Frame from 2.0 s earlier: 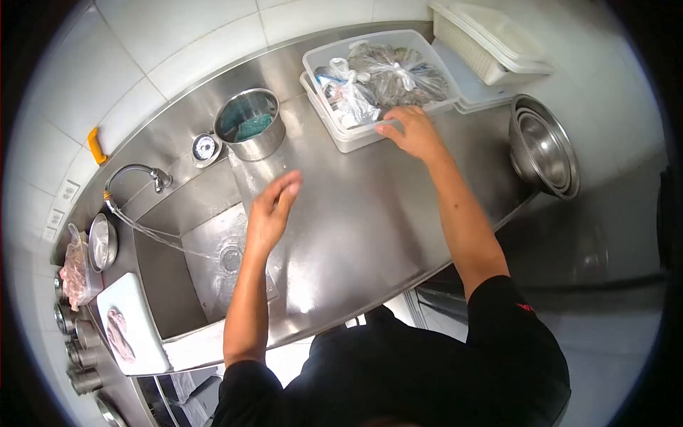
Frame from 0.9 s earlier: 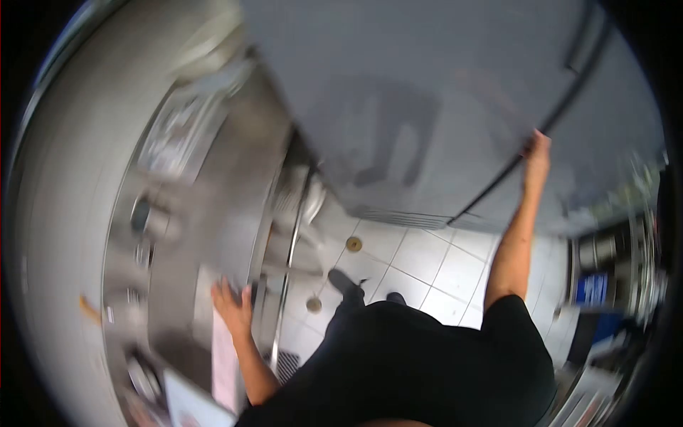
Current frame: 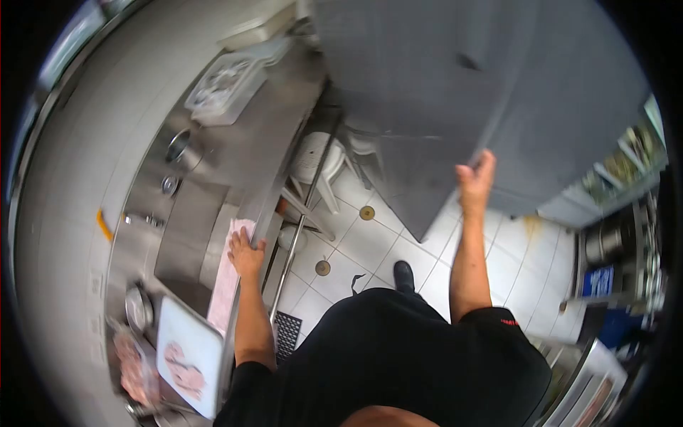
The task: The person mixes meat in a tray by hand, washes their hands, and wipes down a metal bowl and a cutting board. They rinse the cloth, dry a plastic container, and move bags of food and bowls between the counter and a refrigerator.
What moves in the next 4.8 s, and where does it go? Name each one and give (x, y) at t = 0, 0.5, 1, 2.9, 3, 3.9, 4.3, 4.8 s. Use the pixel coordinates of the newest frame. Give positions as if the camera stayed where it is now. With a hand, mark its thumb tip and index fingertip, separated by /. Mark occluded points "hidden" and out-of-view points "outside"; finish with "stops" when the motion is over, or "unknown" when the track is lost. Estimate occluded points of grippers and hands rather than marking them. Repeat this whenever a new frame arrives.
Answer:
clear plastic bag of shrimp: (227, 77) (227, 77) (227, 77) hidden hidden (238, 329) (312, 382) (354, 342)
gray refrigerator door: (427, 101) (371, 111) (415, 66) hidden hidden (422, 85) (307, 89) (267, 109)
right hand: (455, 165)/(481, 147) (375, 202)/(420, 166) (480, 120)/(503, 116) unknown

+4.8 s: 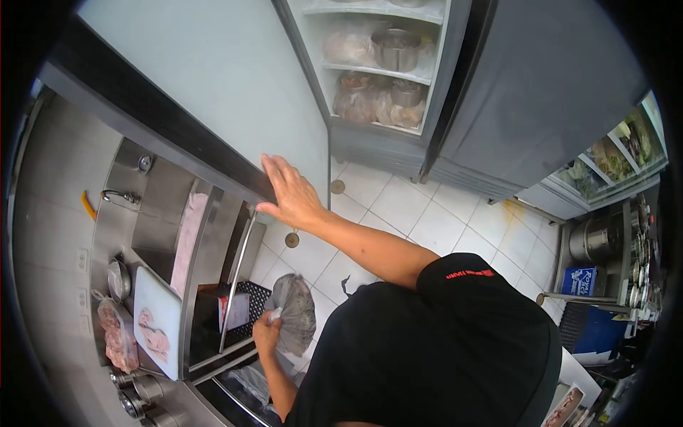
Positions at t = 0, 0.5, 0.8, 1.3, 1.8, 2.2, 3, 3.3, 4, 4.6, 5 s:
clear plastic bag of shrimp: (293, 313) (334, 254) (338, 197) (326, 157) (334, 177) (353, 174) (391, 193) (386, 191) (372, 82) (405, 57) (404, 60)
gray refrigerator door: (219, 91) (185, 86) stops
steel pot of shrimp: (396, 49) (396, 49) (396, 49) (398, 51) (486, 191) (548, 367) (541, 417) stops
left hand: (278, 321)/(273, 314) (319, 256)/(315, 251) (324, 205)/(320, 200) (311, 158)/(309, 155) (318, 162)/(318, 156) (339, 160)/(337, 152) (391, 168)/(389, 159) (375, 165)/(370, 161) (363, 55)/(364, 53) (396, 24)/(393, 19) (395, 36)/(394, 35)
right hand: (262, 209)/(268, 157) (328, 167)/(329, 138) (392, 80)/(406, 61) (394, 57)/(408, 58) (476, 210)/(488, 215) (530, 370)/(530, 382) (537, 417)/(531, 426) (551, 380)/(556, 386) (466, 238)/(473, 238) (451, 267)/(454, 272) (458, 274)/(460, 280)

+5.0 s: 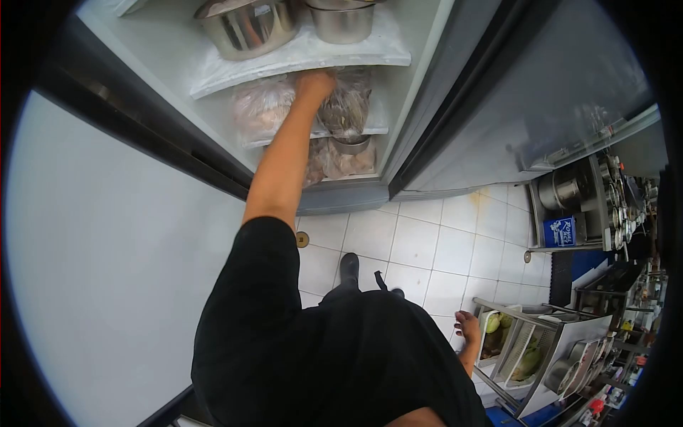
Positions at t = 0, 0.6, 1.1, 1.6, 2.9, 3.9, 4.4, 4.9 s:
steel pot of shrimp: (559, 375) (559, 375) (565, 370) (558, 363) (359, 202) (272, 165) (267, 169) (270, 164)
steel bowl of clams: (285, 138) (285, 138) (285, 138) (285, 138) (281, 146) (311, 283) (314, 276) (311, 273)
left hand: (332, 78)/(328, 74) (342, 305)/(338, 303) (394, 327)/(388, 316) (349, 358)/(347, 359) (276, 156)/(274, 158) (304, 298)/(295, 287) (308, 290)/(300, 280) (304, 289)/(296, 277)
right hand: (457, 315)/(460, 314) (551, 385)/(553, 402) (561, 375)/(563, 376) (550, 370)/(547, 374) (376, 230)/(385, 221) (281, 172)/(292, 163) (275, 168)/(286, 155) (289, 179)/(293, 159)

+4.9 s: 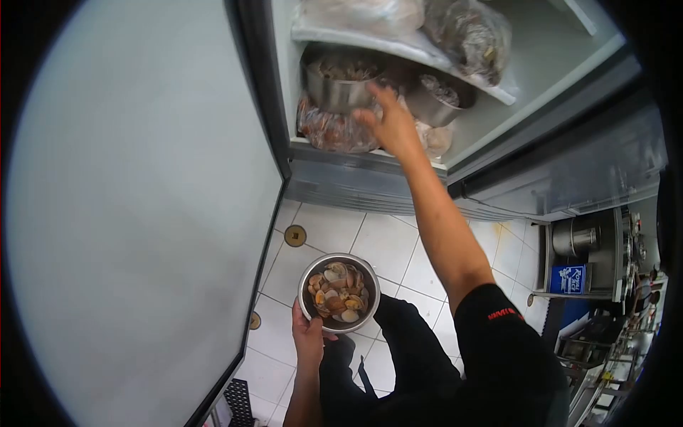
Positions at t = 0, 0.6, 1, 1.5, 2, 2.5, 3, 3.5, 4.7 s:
steel bowl of clams: (338, 292) (537, 295) hidden (408, 256) (445, 219) (485, 194) (483, 231) (443, 110) (420, 85)
small steel pot of squid: (439, 98) (439, 98) (439, 98) (439, 98) (439, 98) (439, 98) (404, 153) (338, 265) (366, 257)
left hand: (321, 319)/(309, 295) (385, 350)/(348, 291) (550, 199)/(433, 78) (355, 284)/(330, 244) (335, 123)/(306, 90) (423, 116)/(415, 78) (409, 196)/(399, 181) (339, 312)/(324, 303) (363, 315)/(346, 306)
right hand: (359, 115)/(375, 87) (523, 295)/(532, 234) (583, 226)/(601, 183) (425, 292)/(436, 273) (459, 268)/(471, 253) (496, 248)/(507, 235) (495, 275)/(507, 262) (451, 148)/(459, 142) (425, 107)/(433, 100)

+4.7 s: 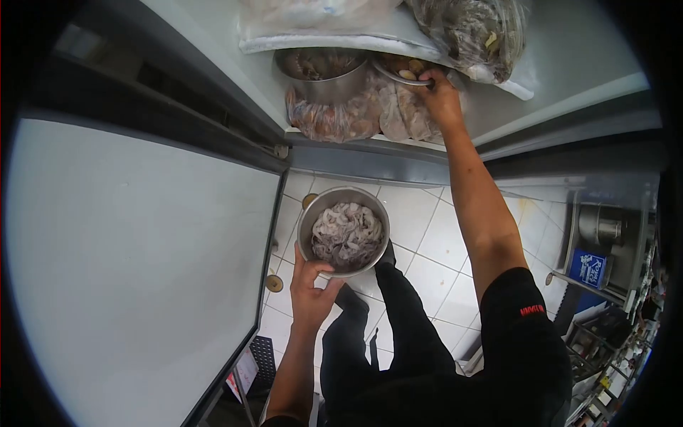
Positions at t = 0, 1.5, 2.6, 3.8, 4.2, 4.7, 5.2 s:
steel pot of shrimp: (322, 73) (322, 73) (322, 73) (322, 73) (408, 44) (411, 37) hidden
steel bowl of clams: (408, 66) (603, 305) hidden hidden (588, 233) (565, 45) (608, 54)
small steel pot of squid: (345, 232) (493, 73) (493, 73) (493, 73) (493, 73) (493, 73) (493, 80)
left hand: (343, 278)/(328, 270) (360, 261)/(351, 242) (296, 349)/(292, 337) (409, 388)/(401, 354) (382, 299)/(380, 282) (374, 194)/(369, 185) (438, 174)/(428, 159)
right hand: (417, 86)/(426, 78) (503, 271)/(518, 261) (529, 366)/(556, 352) (516, 203)/(505, 147) (426, 64)/(433, 43) (427, 55)/(436, 48) (497, 79)/(505, 84)

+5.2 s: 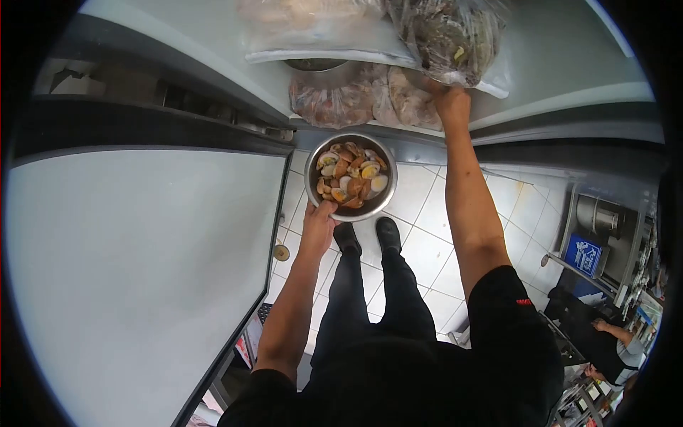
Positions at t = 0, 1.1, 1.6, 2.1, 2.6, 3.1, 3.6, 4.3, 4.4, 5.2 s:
steel bowl of clams: (350, 176) (304, 211) (286, 332) (290, 355) (296, 380) (303, 407) stops
small steel pot of squid: (432, 82) hidden hidden outside outside hidden hidden hidden hidden hidden
left hand: (331, 206)/(329, 189) (357, 256)/(331, 246) (307, 176)/(289, 197) (219, 61)/(219, 67) unknown
right hand: (427, 86)/(444, 86) (420, 154)/(410, 151) outside outside unknown

